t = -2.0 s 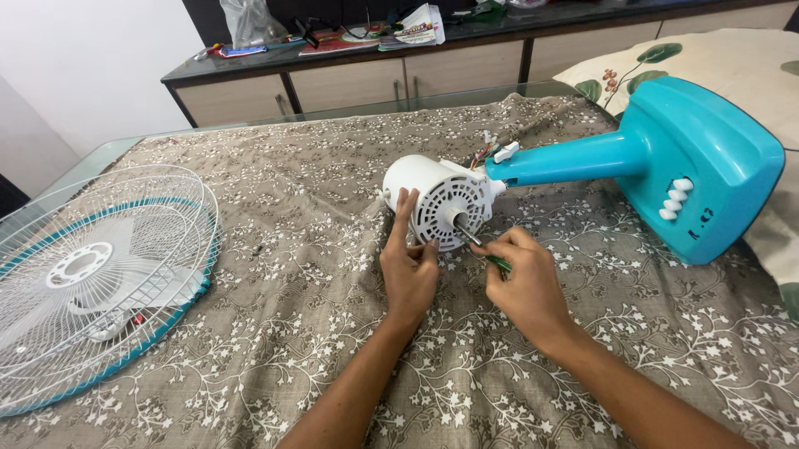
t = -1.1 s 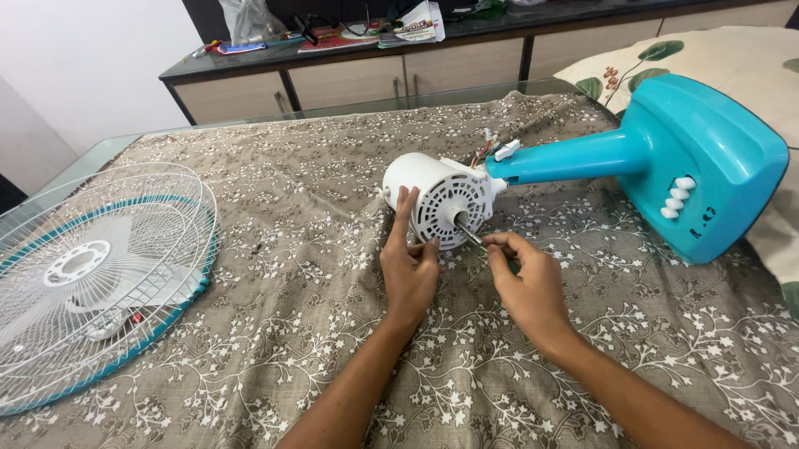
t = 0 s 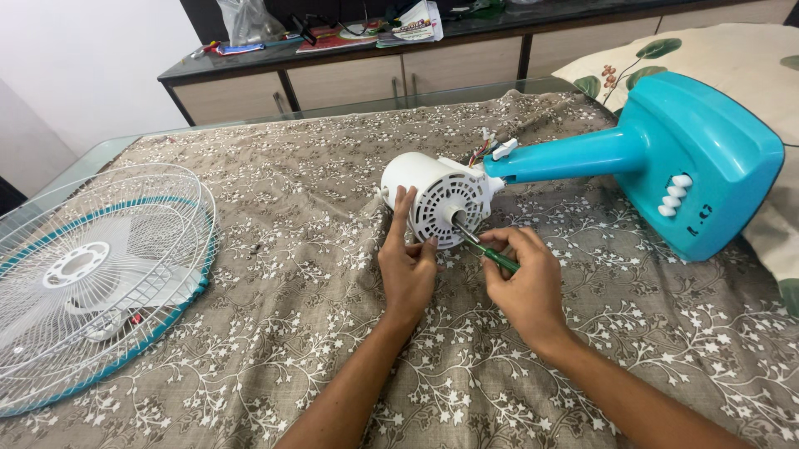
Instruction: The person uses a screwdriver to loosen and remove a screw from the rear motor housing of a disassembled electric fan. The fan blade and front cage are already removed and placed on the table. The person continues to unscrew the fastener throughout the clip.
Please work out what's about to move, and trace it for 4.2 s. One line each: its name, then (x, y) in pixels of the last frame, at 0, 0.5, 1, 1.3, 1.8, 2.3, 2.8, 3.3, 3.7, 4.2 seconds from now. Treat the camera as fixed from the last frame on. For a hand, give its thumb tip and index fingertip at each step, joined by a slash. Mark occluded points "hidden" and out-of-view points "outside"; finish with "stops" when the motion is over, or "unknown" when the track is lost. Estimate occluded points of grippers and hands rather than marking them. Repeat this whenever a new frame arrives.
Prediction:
green-handled screwdriver: (487, 252) (473, 282) (489, 258) (494, 251) (493, 251) (485, 246) (491, 248) (493, 247) (492, 248) (486, 255)
right hand: (486, 264)/(483, 240) (485, 257)/(480, 254) (483, 259)/(490, 259) (492, 255)/(494, 252) (490, 255)/(490, 254) (488, 257)/(482, 240) (484, 253)/(483, 240) (499, 257)/(495, 243) (492, 257)/(485, 244) (490, 264)/(487, 251)

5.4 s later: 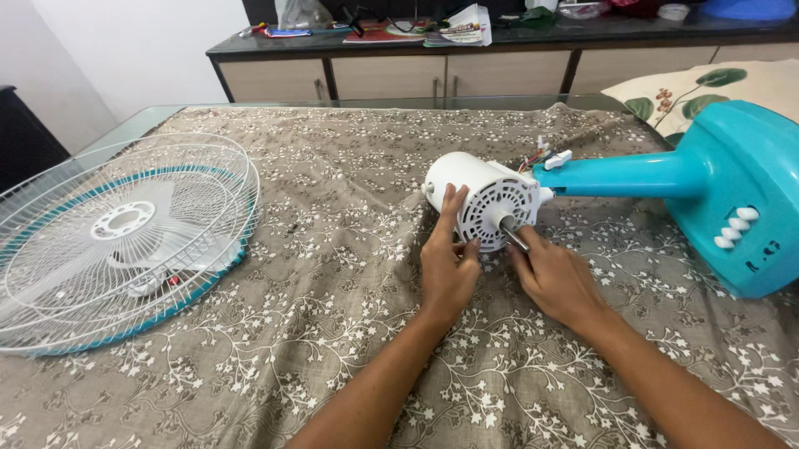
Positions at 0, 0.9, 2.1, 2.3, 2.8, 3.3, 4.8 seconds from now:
green-handled screwdriver: (512, 247) (524, 244) (522, 252) (521, 252) (516, 265) (525, 267) (525, 267)
left hand: (473, 244)/(463, 184) (475, 244)/(463, 185) (475, 243)/(465, 186) (475, 243)/(464, 186) (474, 248)/(465, 192) (469, 231)/(455, 207) (287, 226)/(283, 224)
right hand: (514, 249)/(517, 243) (527, 249)/(520, 229) (503, 251)/(509, 230) (505, 251)/(510, 233) (505, 270)/(508, 259) stops

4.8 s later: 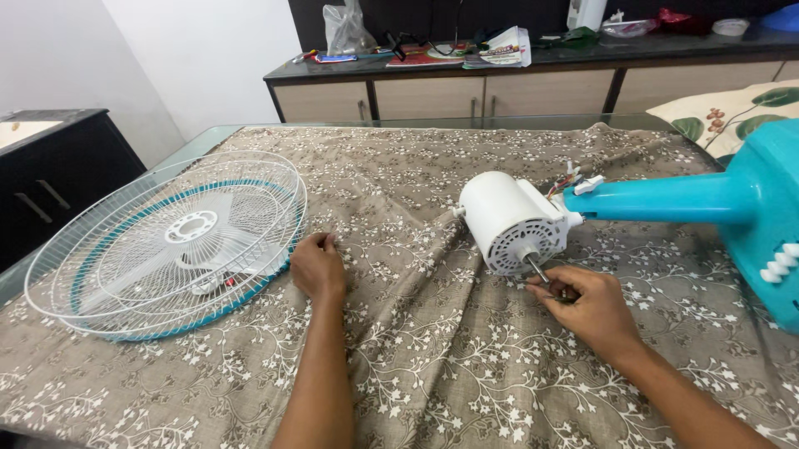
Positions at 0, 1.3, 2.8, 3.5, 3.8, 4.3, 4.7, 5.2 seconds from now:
teal table fan body with white motor housing: (668, 200) (668, 200) (683, 199) (684, 196) (687, 195) (677, 191) (663, 189) (660, 187)
green-handled screwdriver: (557, 289) (604, 268) (591, 256) (598, 268) (601, 262) (617, 259) (590, 267) (555, 266)
left hand: (329, 238)/(326, 236) (423, 240)/(404, 215) (512, 244)/(489, 204) (528, 257)/(484, 190) (524, 258)/(487, 192) (527, 247)/(476, 190) (516, 238)/(464, 191) (526, 263)/(458, 195)
right hand: (536, 294)/(536, 279) (587, 269)/(591, 256) (573, 245)/(570, 229) (596, 236)/(579, 222) (587, 242)/(581, 211) (595, 239)/(596, 204) (571, 248)/(570, 227) (547, 264)/(543, 246)

